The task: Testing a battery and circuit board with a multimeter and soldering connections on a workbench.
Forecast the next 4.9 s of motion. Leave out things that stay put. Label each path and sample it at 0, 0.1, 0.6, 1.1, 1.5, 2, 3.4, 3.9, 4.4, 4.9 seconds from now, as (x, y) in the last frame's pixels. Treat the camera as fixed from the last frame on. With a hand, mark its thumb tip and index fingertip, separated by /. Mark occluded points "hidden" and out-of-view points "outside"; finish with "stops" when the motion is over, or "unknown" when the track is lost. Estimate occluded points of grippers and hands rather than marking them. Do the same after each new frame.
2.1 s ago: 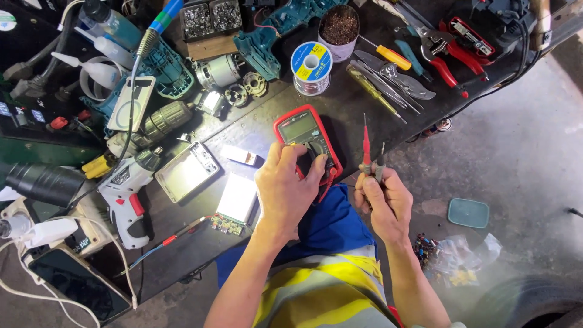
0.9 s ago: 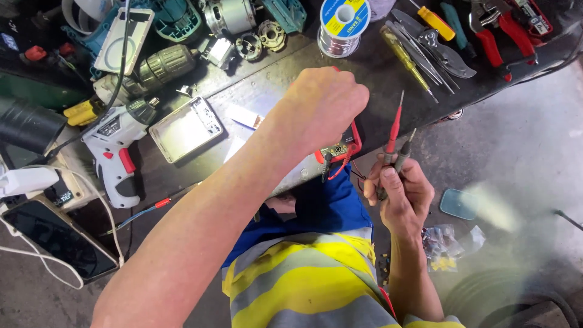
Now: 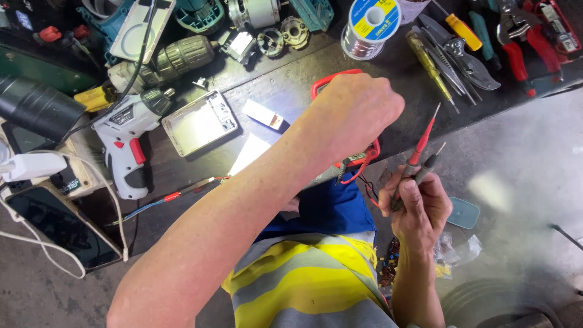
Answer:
red digital multimeter: (347, 118) (345, 120) (348, 117) (344, 120) (347, 117) (347, 115) (347, 149) (356, 156) (359, 152) (352, 123)
red test probe: (414, 159) (419, 159) (419, 166) (418, 168) (415, 159) (421, 159) (401, 156) (409, 180) (402, 195) (434, 132)
black test probe: (421, 174) (420, 177) (423, 180) (423, 182) (423, 175) (427, 176) (411, 173) (421, 189) (423, 206) (442, 154)
left hand: (361, 118)/(367, 122) (368, 114)/(374, 121) (374, 105)/(387, 112) (362, 118)/(368, 120) (350, 130)/(358, 140) (366, 136)/(343, 128) (355, 152)/(339, 96) (362, 165)/(355, 99) (369, 159)/(358, 101) (378, 138)/(338, 73)
right hand: (409, 183)/(402, 174) (409, 185)/(404, 179) (407, 185)/(405, 182) (414, 190)/(406, 189) (412, 182)/(402, 171) (418, 183)/(408, 169) (353, 192)/(394, 162) (357, 218)/(406, 174) (369, 195)/(412, 174) (395, 137)/(430, 143)

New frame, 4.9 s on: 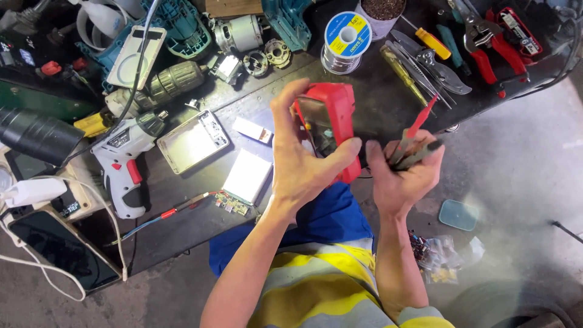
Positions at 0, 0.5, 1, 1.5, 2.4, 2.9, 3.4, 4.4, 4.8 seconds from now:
red digital multimeter: (330, 130) (363, 104) (354, 115) stops
red test probe: (410, 135) (449, 174) (270, 268) (153, 300) (163, 278) (165, 274) (175, 271) (178, 262) (178, 259)
black test probe: (419, 155) (448, 183) (320, 270) (313, 244) (319, 242) (311, 239) (302, 237) stops
left hand: (353, 142)/(312, 85) (384, 133)/(354, 75) (275, 260)/(280, 269) (166, 284)/(168, 264) (192, 241)/(188, 235) (191, 230)/(186, 224) (199, 226)/(195, 215) (199, 217)/(195, 209) (198, 215)/(195, 207)
right hand: (375, 141)/(407, 145) (449, 183)/(446, 173) (310, 282)/(312, 276) (316, 249)/(313, 232) (296, 236)/(285, 222) (272, 233)/(272, 222) (264, 231)/(262, 222) stops

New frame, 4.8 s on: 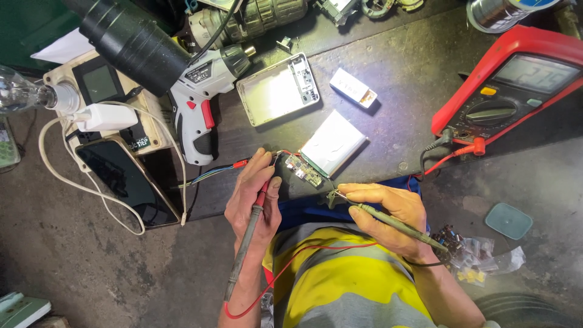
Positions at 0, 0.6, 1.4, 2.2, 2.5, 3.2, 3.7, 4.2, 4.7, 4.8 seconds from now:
red test probe: (252, 224) (259, 212) (259, 220) (331, 249) (323, 240) (333, 242) (330, 236) (333, 248) (267, 273) (262, 273)
black alligator clip: (332, 198) (332, 198) (332, 198) (335, 200) (334, 203) (327, 203) (322, 226) hidden hidden hidden
left hand: (277, 180)/(275, 170) (283, 183)/(279, 170) (282, 181)/(280, 171) (342, 206)/(327, 187) (342, 212)/(329, 201) (326, 210)/(326, 205) (329, 234)/(327, 217) (321, 238)/(322, 218) (281, 274)/(279, 233) (271, 267)/(269, 226)
right hand: (348, 209)/(347, 200) (358, 208)/(356, 199) (355, 208)/(350, 198) (352, 209)/(350, 201) (351, 210)/(350, 203) (354, 209)/(352, 204) (349, 213)/(346, 206) (350, 209)/(349, 207) (350, 202)/(357, 209) (349, 202)/(357, 210)

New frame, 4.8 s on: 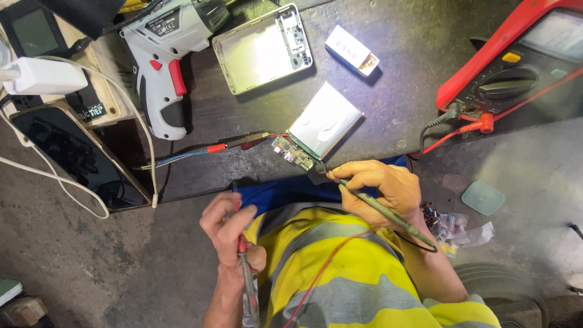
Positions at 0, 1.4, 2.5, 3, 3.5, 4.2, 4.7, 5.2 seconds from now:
red test probe: (244, 260) (249, 228) (242, 212) (249, 204) (248, 206) (246, 212) (240, 212) (246, 213)
black test probe: (384, 210) (379, 217) (392, 217) (399, 221) (401, 221) (403, 223) (393, 218) (401, 221)
left hand: (254, 253)/(251, 208) (269, 189)/(259, 171) (273, 172)/(265, 152) (273, 172)/(267, 154) (272, 173)/(267, 155) (272, 172)/(268, 155) (268, 171)/(265, 154) (272, 173)/(270, 156)
right hand: (341, 181)/(349, 191) (338, 184)/(348, 195) (344, 183)/(357, 194) (354, 184)/(367, 192) (355, 184)/(369, 193) (350, 189)/(363, 194) stops

